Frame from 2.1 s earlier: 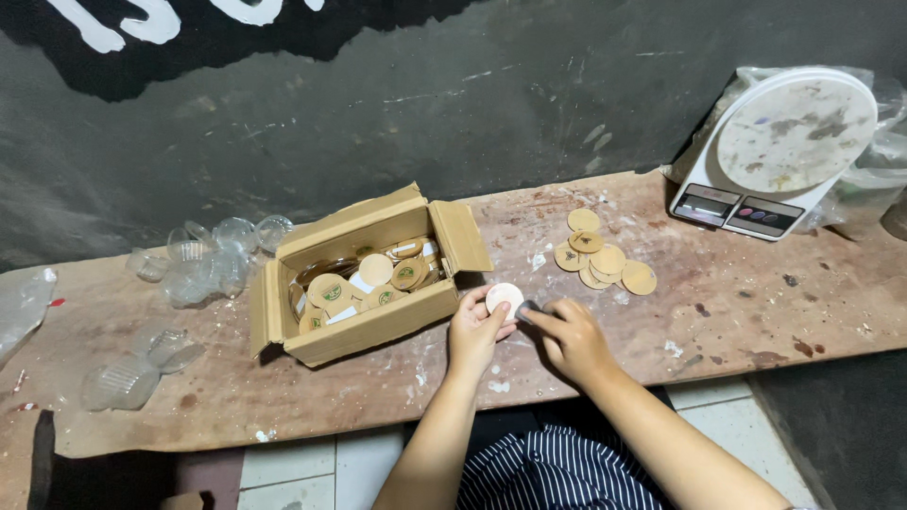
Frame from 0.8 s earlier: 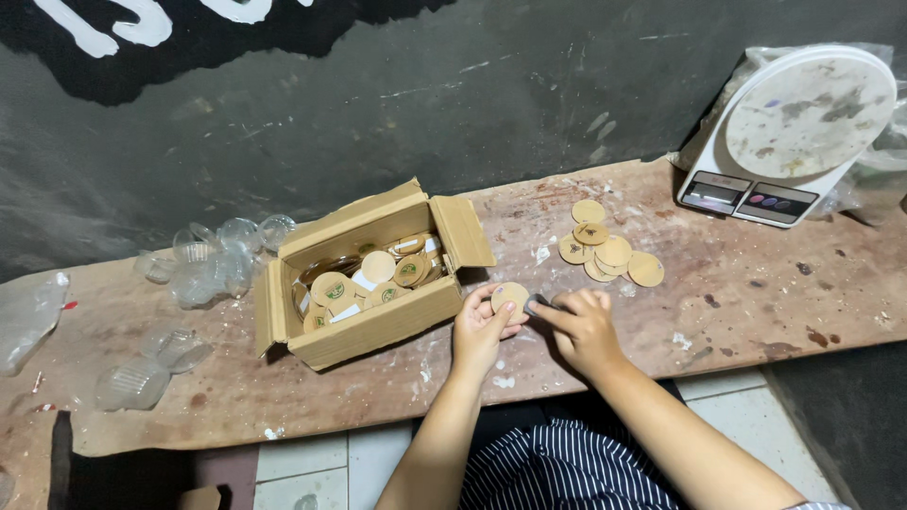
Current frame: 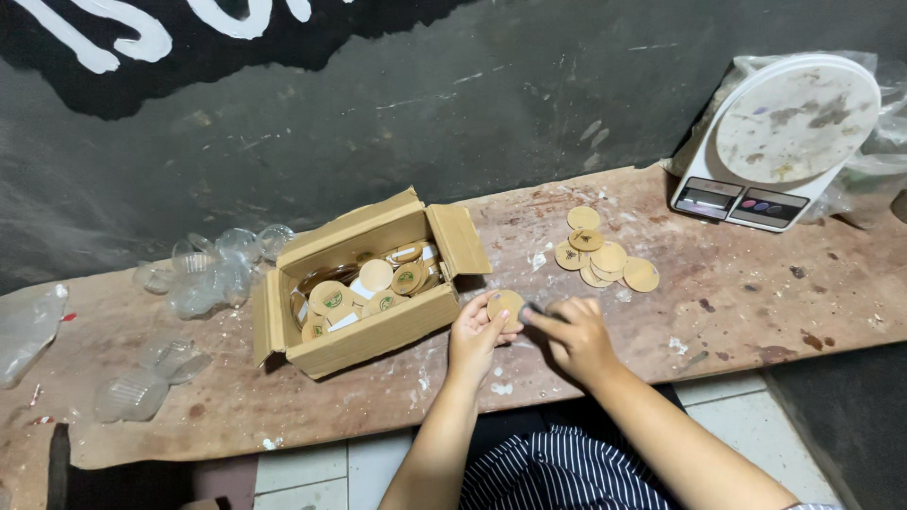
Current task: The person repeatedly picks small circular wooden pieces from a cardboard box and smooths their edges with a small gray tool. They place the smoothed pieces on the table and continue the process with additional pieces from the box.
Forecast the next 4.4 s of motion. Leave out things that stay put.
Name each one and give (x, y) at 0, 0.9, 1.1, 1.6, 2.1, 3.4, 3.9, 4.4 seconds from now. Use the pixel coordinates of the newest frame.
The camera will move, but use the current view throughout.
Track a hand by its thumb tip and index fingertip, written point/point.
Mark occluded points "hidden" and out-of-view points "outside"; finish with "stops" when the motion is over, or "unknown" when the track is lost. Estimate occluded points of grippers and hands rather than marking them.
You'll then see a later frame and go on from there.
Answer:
left hand: (506, 311)/(496, 291) (505, 309)/(496, 287) (505, 309)/(498, 288) (505, 310)/(500, 289) (507, 313)/(504, 292) (506, 307)/(499, 291) (519, 319)/(514, 296) (506, 310)/(501, 290)

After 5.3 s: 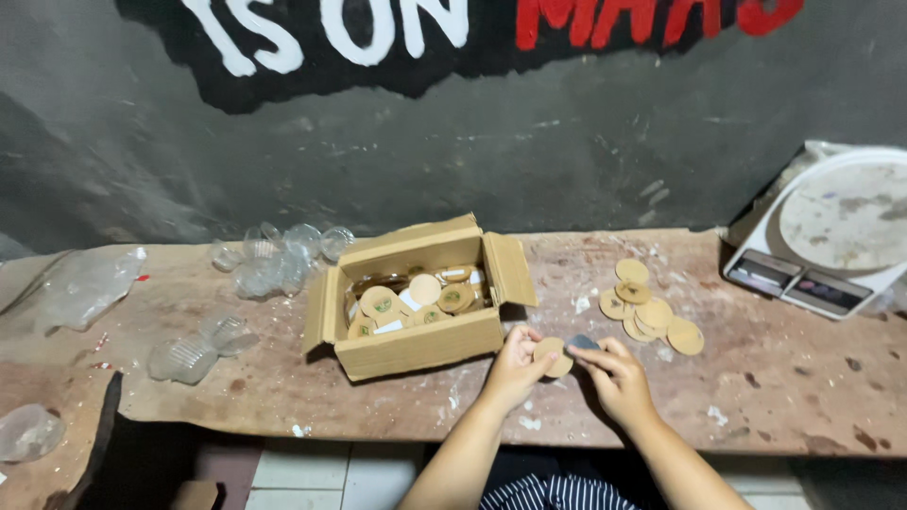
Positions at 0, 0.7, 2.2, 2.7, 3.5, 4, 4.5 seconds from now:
small gray sanding tool: (581, 344) (578, 353) (598, 333) (577, 355) (594, 341) (580, 354) (581, 351)
left hand: (555, 354)/(539, 343) (563, 365)/(544, 346) (575, 363)/(568, 343) (559, 350)/(551, 329) (567, 359)/(554, 333) (555, 348)/(552, 337) (555, 347)/(556, 335)
right hand: (584, 362)/(571, 348) (580, 368)/(568, 356) (595, 348)/(586, 336) (582, 363)/(569, 358) (591, 352)/(583, 343) (582, 364)/(571, 357) (584, 362)/(572, 359)

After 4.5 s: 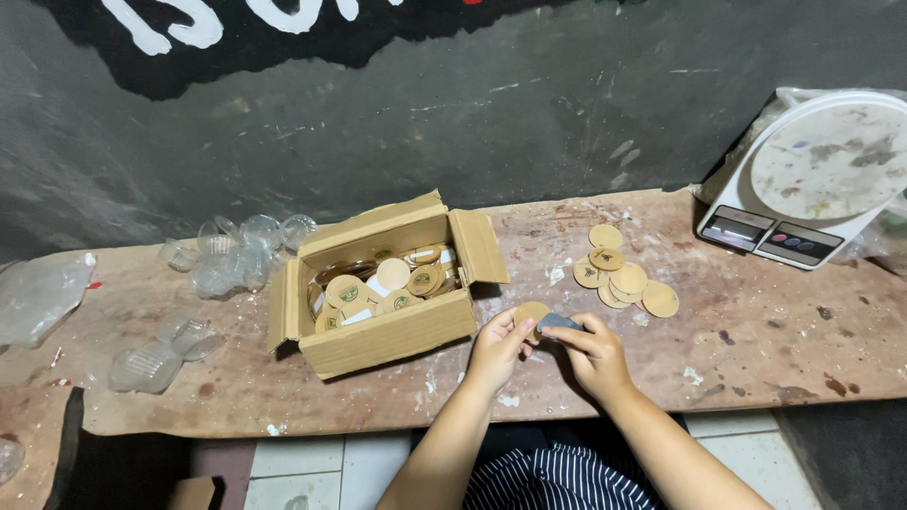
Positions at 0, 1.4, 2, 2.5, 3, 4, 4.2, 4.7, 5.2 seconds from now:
small gray sanding tool: (556, 323) (563, 308) (551, 324) (554, 315) (558, 313) (573, 303) (557, 316) stops
right hand: (560, 333)/(547, 332) (568, 322)/(553, 314) (561, 335)/(544, 328) (563, 328)/(546, 321) (562, 329)/(547, 318) (571, 317)/(559, 305) (562, 327)/(544, 320) (560, 322)/(549, 315) (553, 328)/(543, 321)

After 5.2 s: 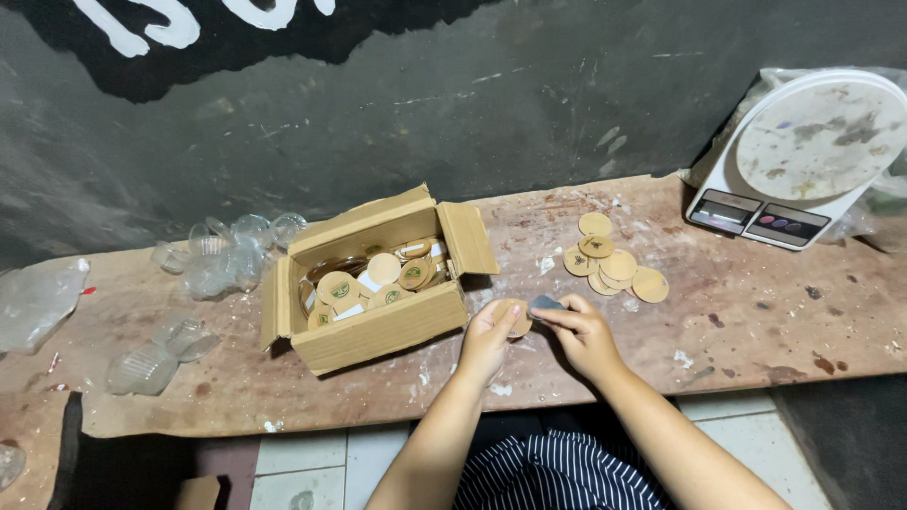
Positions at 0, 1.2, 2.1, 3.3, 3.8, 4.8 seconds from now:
plain round wooden disc: (514, 317) (527, 330) (516, 320) (526, 330) (527, 332) (520, 329)
left hand: (517, 306)/(520, 301) (536, 321)/(533, 320) (530, 313)/(527, 309) (538, 325)/(537, 318) (541, 326)/(540, 320) (535, 321)/(533, 317)
right hand: (544, 318)/(533, 311) (554, 316)/(540, 310) (564, 316)/(545, 309) stops

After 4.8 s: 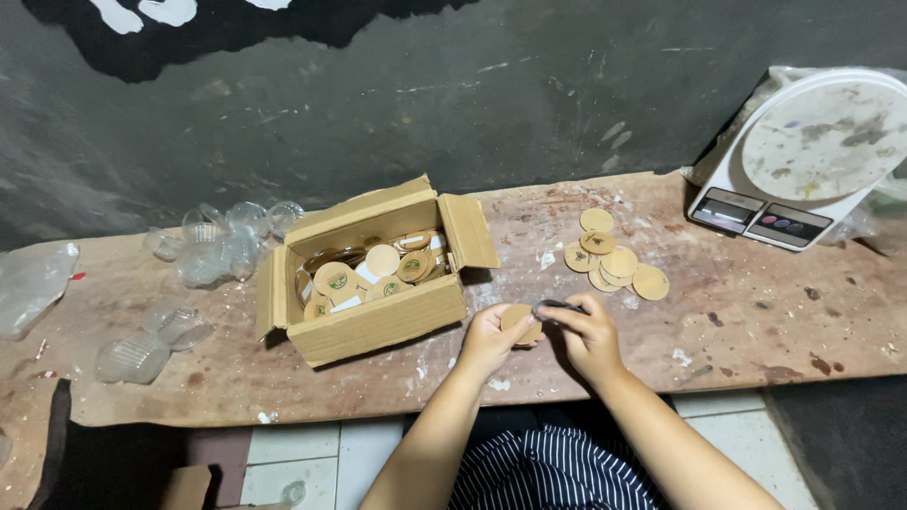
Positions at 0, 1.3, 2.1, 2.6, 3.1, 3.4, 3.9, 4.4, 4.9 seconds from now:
plain round wooden disc: (520, 324) (526, 327) (522, 321) (526, 324) (538, 319) (565, 289) (586, 276) stops
small gray sanding tool: (554, 306) (553, 301) (557, 293) (553, 301) (566, 294) (591, 274) (631, 254) (631, 260) (633, 261)
left hand: (537, 317)/(534, 312) (541, 326)/(539, 320) (537, 317)/(533, 314) (536, 314)/(535, 315) (548, 336)/(544, 307) (541, 326)/(532, 300) (538, 324)/(536, 309) (403, 253)/(426, 230) (415, 280)/(412, 259)
right hand: (565, 313)/(542, 310) (561, 313)/(541, 309) (559, 311)/(550, 296) (551, 320)/(547, 305) (563, 310)/(562, 300) (586, 286)/(588, 276) (621, 266)/(624, 252) (625, 269)/(625, 259) (628, 269)/(628, 258)

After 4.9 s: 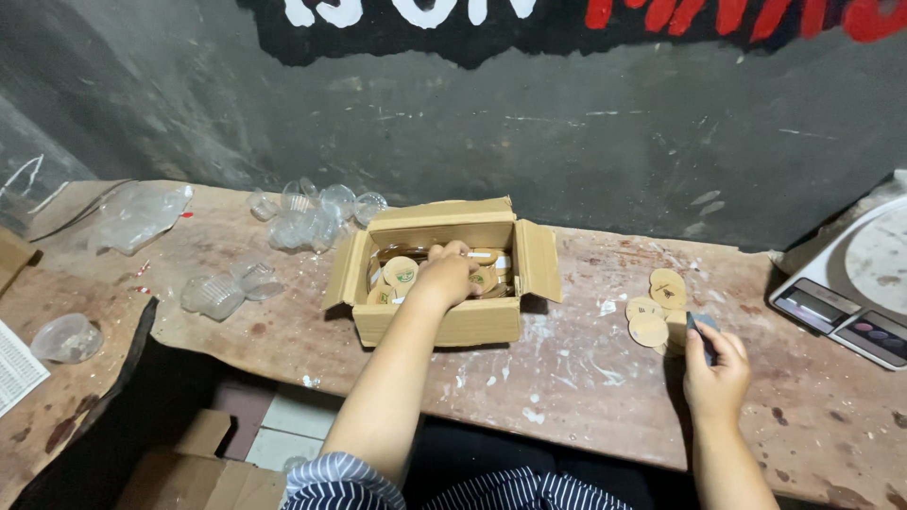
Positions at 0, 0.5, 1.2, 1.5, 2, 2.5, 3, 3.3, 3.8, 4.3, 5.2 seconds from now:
small gray sanding tool: (701, 327) (704, 326) (714, 328) (745, 333) (744, 330) (714, 329) (659, 334) (616, 347) (621, 353) (627, 351) (639, 339)
wooden disc with green logo: (483, 279) (483, 279) (478, 279) (477, 257) (575, 320) (590, 342) (588, 340) (589, 342) (589, 348) (595, 355) (601, 347)
left hand: (479, 291)/(480, 271) (480, 281)/(471, 271) (474, 284)/(463, 275) (469, 247)/(470, 254) (554, 309)/(561, 322) (575, 334)/(580, 319) (574, 341)/(574, 320) (575, 343)/(576, 321) (579, 352)/(576, 330) (583, 353)/(578, 339) (597, 362)/(592, 322)
right hand: (694, 334)/(696, 323) (693, 333)/(697, 324) (703, 334)/(709, 326) (741, 337)/(744, 330) (733, 335)/(740, 328) (702, 334)/(706, 325) (655, 350)/(649, 334) (621, 366)/(612, 351) (624, 368)/(615, 355) (617, 368)/(620, 349) (630, 352)/(632, 337)

